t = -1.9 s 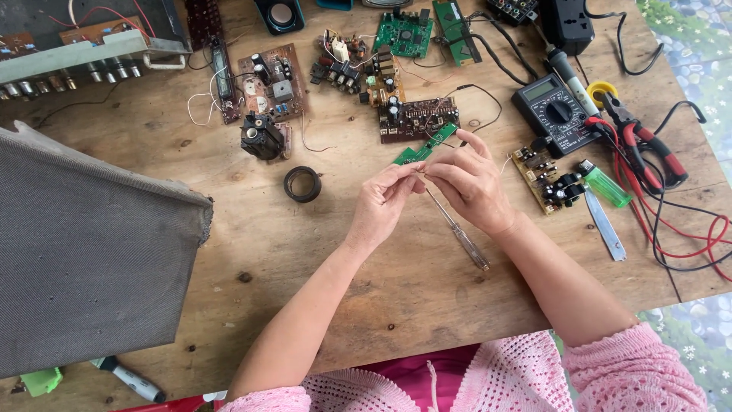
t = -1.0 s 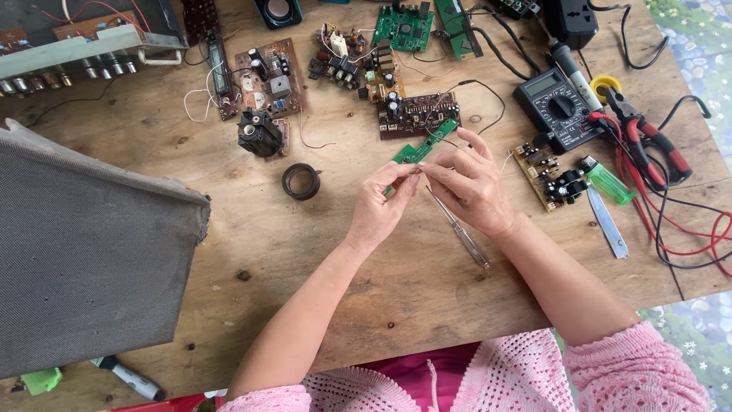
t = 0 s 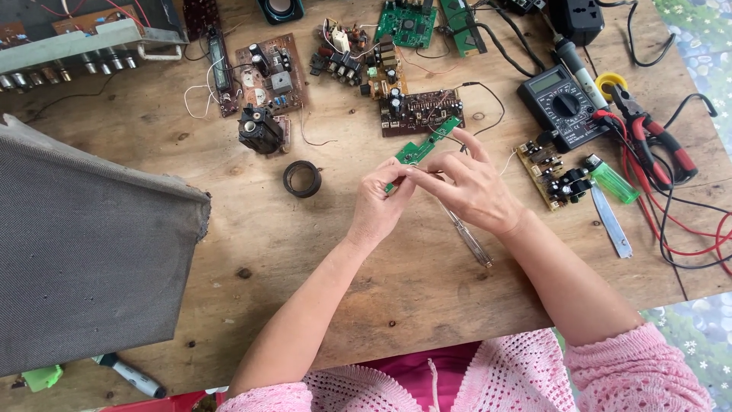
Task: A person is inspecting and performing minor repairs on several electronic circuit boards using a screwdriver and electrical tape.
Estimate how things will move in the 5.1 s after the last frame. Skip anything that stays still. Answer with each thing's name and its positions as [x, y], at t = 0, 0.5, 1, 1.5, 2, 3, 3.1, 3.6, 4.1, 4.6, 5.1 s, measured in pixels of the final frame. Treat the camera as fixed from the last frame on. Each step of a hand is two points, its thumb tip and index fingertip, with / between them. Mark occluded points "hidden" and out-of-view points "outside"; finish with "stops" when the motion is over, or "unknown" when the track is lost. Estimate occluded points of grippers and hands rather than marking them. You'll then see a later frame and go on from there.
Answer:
long green circuit board: [421, 149] [422, 149] [420, 150] [421, 149] [422, 149] [408, 161] stops
black electrical tape roll: [302, 180] [302, 180] [302, 180] [302, 180] [302, 180] [346, 202] [364, 218] [373, 233] [377, 238] [379, 239] [383, 241]
left hand: [417, 174]/[426, 172] [420, 175]/[428, 172] [421, 178]/[429, 174] [420, 177]/[428, 176] [423, 190]/[418, 168] [347, 217]/[346, 177] [360, 228]/[365, 195] [360, 233]/[384, 227] [373, 237]/[387, 239] [370, 243]/[390, 243] [377, 251]/[396, 247]
right hand: [430, 169]/[411, 171] [428, 171]/[419, 166] [427, 174]/[424, 173] [425, 173]/[425, 173] [429, 176]/[431, 175] [437, 194]/[428, 179] [418, 222]/[410, 205] [397, 238]/[393, 221] [396, 239]/[394, 220] [396, 238]/[393, 222] [397, 227]/[394, 221]

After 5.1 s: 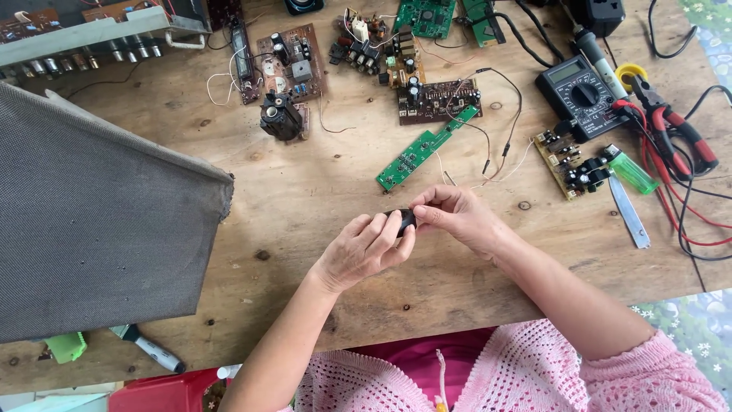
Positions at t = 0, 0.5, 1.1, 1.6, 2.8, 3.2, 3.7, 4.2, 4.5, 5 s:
black electrical tape roll: [399, 222] [397, 221] [399, 216] [400, 214] [397, 216] [397, 217] [392, 222] [375, 232] [366, 238] [359, 245]
left hand: [392, 232]/[411, 228] [394, 230]/[412, 228] [397, 227]/[413, 224] [397, 225]/[409, 213] [398, 228]/[399, 206] [398, 228]/[397, 210] [390, 236]/[391, 216] [372, 243]/[374, 223] [360, 249]/[363, 230] [353, 255]/[356, 238]
right hand: [412, 211]/[409, 205] [415, 210]/[415, 211] [419, 206]/[417, 209] [417, 204]/[416, 210] [413, 209]/[415, 212] [414, 211]/[416, 215] [415, 216]/[416, 218] [413, 218]/[412, 220] [408, 222]/[408, 224] [406, 226]/[405, 227]

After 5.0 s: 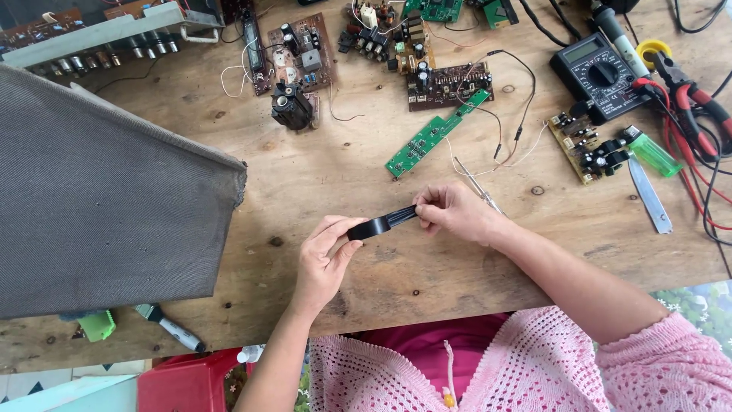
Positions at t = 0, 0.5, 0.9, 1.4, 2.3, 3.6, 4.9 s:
steel knife blade: [650, 196] [650, 196] [650, 196] [650, 196] [650, 196] [641, 193] [594, 206]
right hand: [416, 211]/[416, 212] [416, 217]/[416, 211] [416, 215]/[418, 211] [422, 202]/[422, 202] [673, 231]/[690, 219] [657, 224]/[668, 213] [597, 238]/[597, 236]

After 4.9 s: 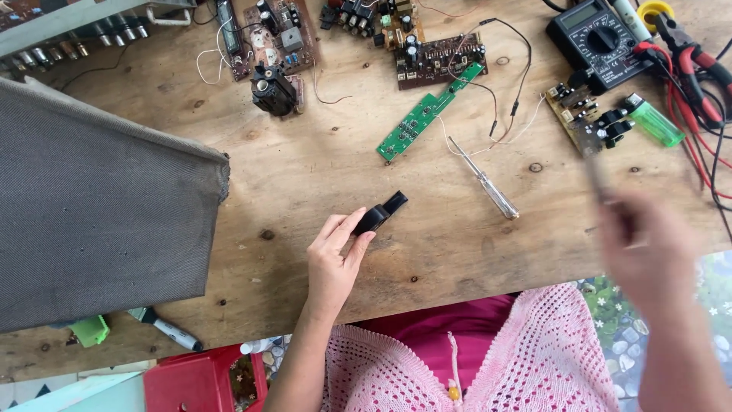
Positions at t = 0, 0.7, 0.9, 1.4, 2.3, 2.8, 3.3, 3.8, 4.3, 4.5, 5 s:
steel knife blade: [597, 181] [393, 216] [393, 217] [391, 218] [391, 219] [385, 212] [388, 218] [383, 211] [388, 219] stops
left hand: [370, 233]/[364, 209] [372, 231]/[367, 210] [372, 230]/[366, 209] [370, 231]/[365, 210] [371, 232]/[367, 210] [369, 231]/[365, 209] [370, 230]/[364, 209] [367, 229]/[361, 210] [358, 228]/[354, 209] [354, 225]/[353, 207] [352, 222]/[351, 204]
right hand: [600, 214]/[600, 212] [417, 245]/[409, 229] [418, 246]/[407, 229] [418, 249]/[400, 226] [415, 246]/[398, 224] [413, 241]/[396, 221] [415, 243]/[397, 222] [410, 242]/[394, 220] [416, 245]/[398, 226] stops

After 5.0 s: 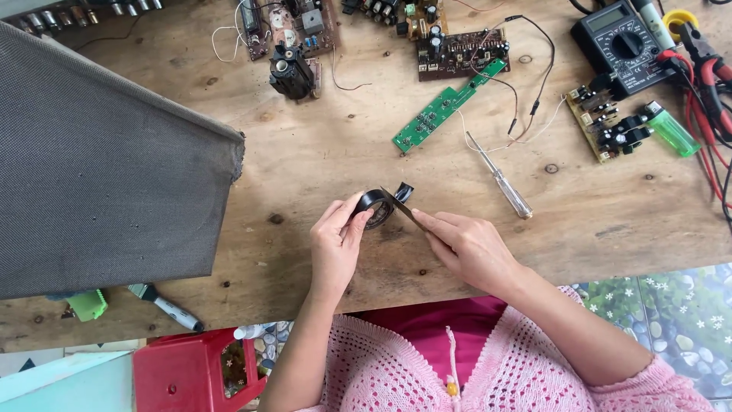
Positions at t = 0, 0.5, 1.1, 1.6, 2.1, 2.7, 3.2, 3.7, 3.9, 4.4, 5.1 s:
black electrical tape roll: [374, 208] [375, 208] [375, 207] [374, 208] [339, 196] [288, 139] [290, 149] stops
steel knife blade: [406, 212] [425, 213] [408, 216] [399, 211] [398, 208] [448, 194] [437, 200] [443, 204] [500, 197] [620, 191] [589, 162]
short piece of black tape: [404, 192] [405, 192] [402, 191] [395, 190] [394, 189] [422, 181] [411, 193] [412, 190] [415, 181] [475, 185] [513, 180]
left hand: [366, 209]/[366, 191] [366, 209]/[366, 191] [368, 209]/[367, 191] [368, 209]/[369, 192] [335, 207]/[332, 187] [300, 151]/[287, 136] [390, 198]/[390, 181] [409, 190]/[410, 191] [403, 179]/[404, 180] [464, 180]/[469, 181] [512, 175]/[513, 177]
right hand: [431, 234]/[414, 219] [444, 228]/[428, 209] [427, 236]/[414, 221] [426, 239]/[410, 220] [423, 235]/[409, 218] [472, 217]/[459, 194] [464, 220]/[450, 199] [472, 226]/[458, 204] [529, 227]/[523, 204] [659, 200]/[659, 188] [519, 173]/[513, 177]

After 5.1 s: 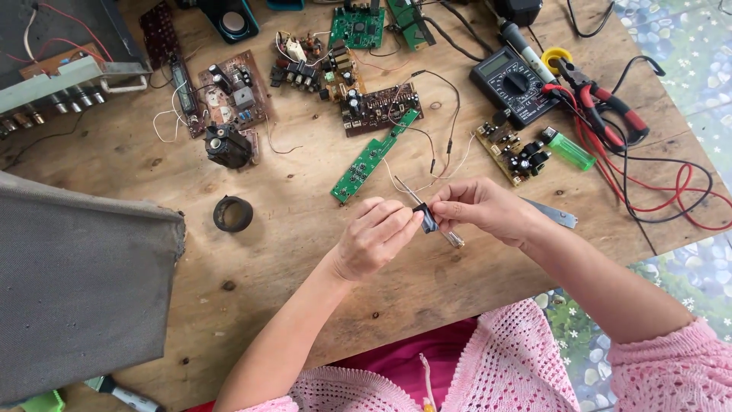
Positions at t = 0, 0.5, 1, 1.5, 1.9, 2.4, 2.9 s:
short piece of black tape: [426, 217] [437, 185] [425, 133] [397, 103] [378, 93] [374, 100] [383, 126]
left hand: [417, 216]/[418, 217] [423, 201]/[425, 179] [436, 194]/[424, 188] [404, 145]/[404, 142] [375, 123]/[380, 117] [377, 125]/[381, 115] [360, 114]/[363, 114]
right hand: [434, 209]/[431, 212] [441, 180]/[438, 180] [433, 126]/[429, 120] [404, 96]/[400, 96] [391, 89]/[384, 84] [386, 93]/[380, 95] [386, 119]/[386, 130]

